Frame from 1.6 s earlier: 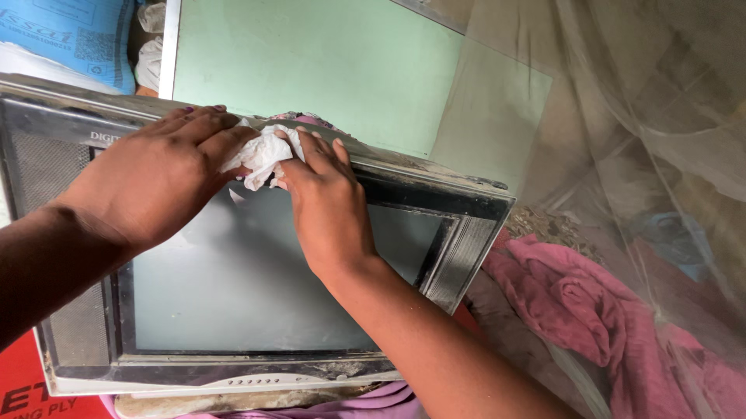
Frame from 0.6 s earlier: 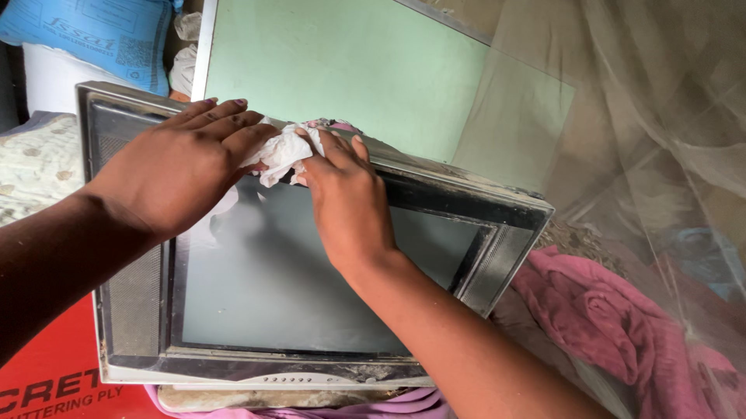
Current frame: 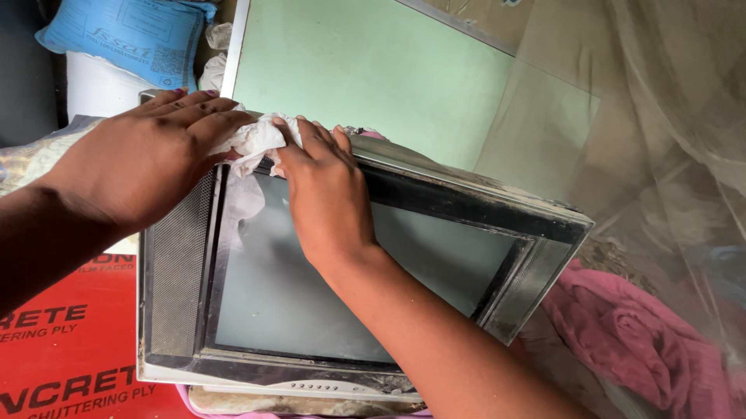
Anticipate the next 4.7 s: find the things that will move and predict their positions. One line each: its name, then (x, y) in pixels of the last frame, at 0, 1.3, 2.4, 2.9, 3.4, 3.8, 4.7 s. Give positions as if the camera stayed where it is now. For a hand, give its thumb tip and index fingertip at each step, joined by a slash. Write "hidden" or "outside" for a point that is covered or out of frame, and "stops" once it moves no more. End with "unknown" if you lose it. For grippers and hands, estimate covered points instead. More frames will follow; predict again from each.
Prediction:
crumpled white tissue: (255, 141) (152, 121) (127, 204) (133, 249) (141, 283) (149, 283) (162, 339)
left hand: (226, 155)/(241, 111) (136, 141)/(124, 77) (126, 230)/(114, 201) (133, 274)/(121, 250) (144, 308)/(133, 288) (147, 313)/(142, 292) (153, 358)/(153, 370)
right hand: (283, 161)/(279, 144) (196, 142)/(180, 120) (158, 215)/(137, 176) (155, 261)/(142, 228) (168, 293)/(148, 266) (179, 296)/(154, 270) (196, 358)/(170, 334)

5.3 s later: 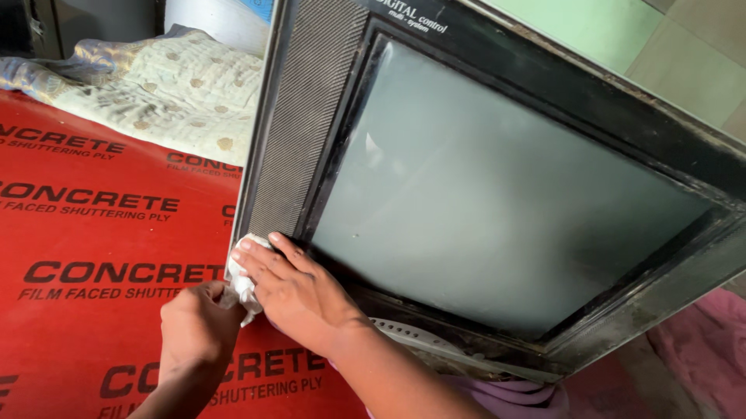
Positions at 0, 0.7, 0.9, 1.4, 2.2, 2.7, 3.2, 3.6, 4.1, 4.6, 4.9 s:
crumpled white tissue: (242, 277) (254, 285) (228, 250) (221, 275) (237, 276) (250, 280) (270, 292) (301, 307) (330, 308) (357, 318) (371, 316)
left hand: (239, 297)/(237, 302) (237, 289)/(232, 283) (229, 267)/(204, 265) (222, 297)/(218, 307) (243, 293)/(228, 280) (251, 301)/(244, 289) (271, 308)/(258, 296) (297, 322)/(284, 305) (322, 324)/(303, 308) (345, 329)/(329, 310) (356, 329)/(347, 304)
right hand: (271, 297)/(260, 274) (283, 302)/(266, 272) (266, 271)/(242, 241) (253, 298)/(228, 256) (278, 305)/(255, 268) (289, 309)/(269, 271) (312, 315)/(295, 280) (330, 346)/(325, 306) (369, 334)/(352, 303) (400, 349)/(386, 318) (414, 355)/(402, 325)

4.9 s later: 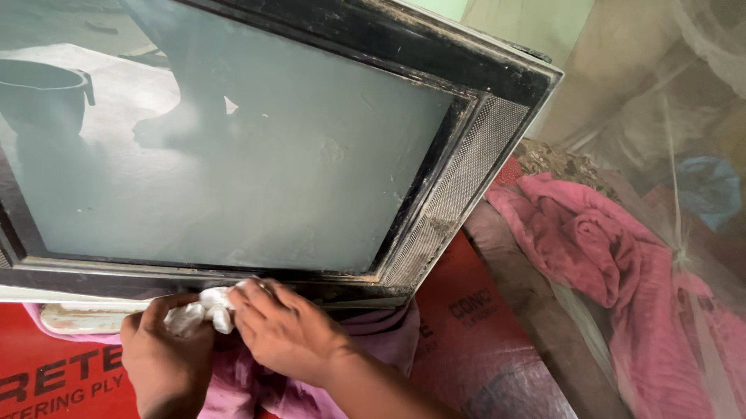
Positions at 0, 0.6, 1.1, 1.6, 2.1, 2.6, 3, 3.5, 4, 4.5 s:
crumpled white tissue: (211, 306) (283, 301) (225, 274) (169, 271) (224, 288) (308, 290) (353, 291) (348, 307) (373, 274) (380, 283)
left hand: (204, 323)/(189, 299) (280, 313)/(272, 282) (220, 286)/(203, 262) (164, 295)/(167, 256) (230, 309)/(229, 276) (285, 320)/(301, 291) (325, 314)/(334, 299) (322, 328)/(334, 304) (335, 297)/(362, 277) (365, 305)/(368, 277)
right hand: (258, 336)/(244, 307) (322, 311)/(317, 302) (259, 297)/(252, 279) (207, 294)/(184, 279) (263, 302)/(252, 285) (331, 304)/(320, 289) (366, 300)/(360, 290) (359, 315)/(357, 317) (387, 287)/(383, 284) (390, 296)/(390, 280)

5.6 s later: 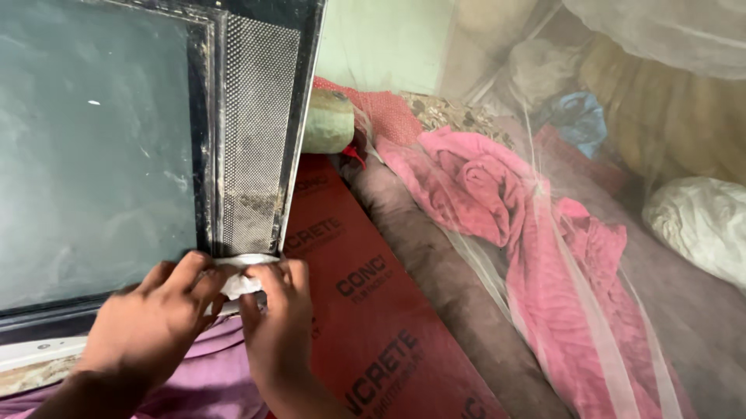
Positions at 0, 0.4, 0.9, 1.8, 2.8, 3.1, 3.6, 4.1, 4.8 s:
crumpled white tissue: (240, 279) (246, 314) (256, 279) (270, 194) (238, 77) (159, 37) outside outside outside
left hand: (206, 310)/(218, 272) (217, 331)/(217, 303) (208, 311)/(237, 274) (222, 242)/(254, 193) (201, 113)/(210, 67) (135, 97)/(137, 4) (57, 3)/outside outside outside
right hand: (246, 293)/(250, 270) (262, 299)/(257, 291) (262, 293)/(260, 266) (282, 221)/(281, 177) (251, 107)/(248, 46) (186, 75)/outside (164, 24)/outside (104, 8)/outside (36, 18)/outside

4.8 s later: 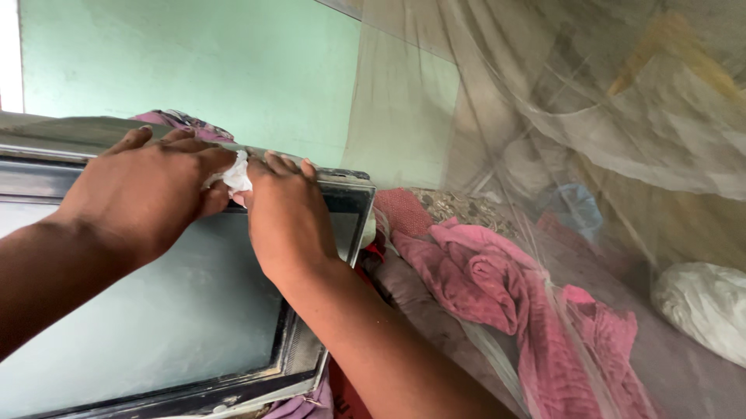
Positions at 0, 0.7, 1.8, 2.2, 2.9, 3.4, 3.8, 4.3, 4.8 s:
crumpled white tissue: (235, 173) (165, 159) (185, 158) (190, 161) (192, 154) (205, 154) (184, 178) (188, 185) (133, 243)
left hand: (220, 192)/(227, 151) (164, 180)/(165, 134) (164, 168)/(168, 154) (173, 166)/(184, 132) (162, 163)/(183, 131) (177, 163)/(192, 127) (161, 191)/(176, 143) (171, 206)/(190, 149) (121, 277)/(155, 230)
right hand: (243, 188)/(251, 162) (182, 175)/(191, 177) (216, 209)/(203, 136) (224, 212)/(208, 142) (230, 200)/(211, 135) (218, 194)/(217, 134) (201, 232)/(201, 149) (210, 238)/(211, 167) (204, 265)/(183, 235)

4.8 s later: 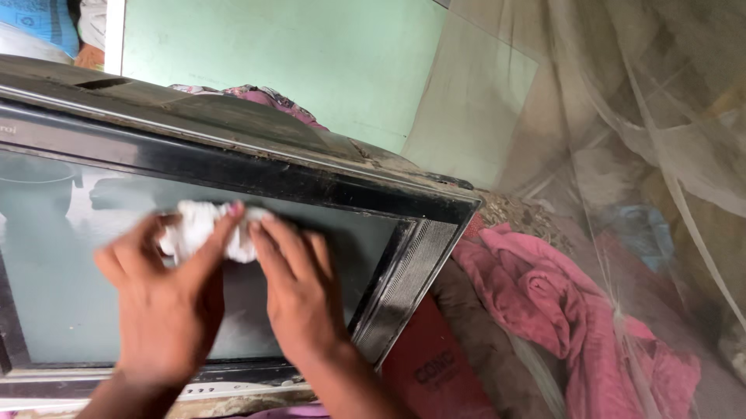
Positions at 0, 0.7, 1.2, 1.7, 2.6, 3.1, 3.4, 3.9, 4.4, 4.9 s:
crumpled white tissue: (212, 230) (236, 223) (205, 261) (213, 230) (113, 272) (119, 215) (51, 225) (100, 273) (28, 227) (17, 244)
left hand: (197, 262)/(235, 220) (206, 249)/(232, 207) (181, 284)/(185, 241) (193, 254)/(203, 213) (105, 285)/(86, 254) (95, 246)/(52, 200) (35, 260)/outside (93, 303)/(52, 276) (13, 249)/outside (4, 269)/outside
right hand: (273, 259)/(258, 228) (288, 247)/(265, 220) (250, 290)/(228, 264) (254, 263)/(239, 237) (173, 292)/(140, 269) (195, 236)/(169, 209) (114, 250)/(85, 220) (160, 291)/(140, 266) (104, 267)/(72, 221) (96, 266)/(61, 219)

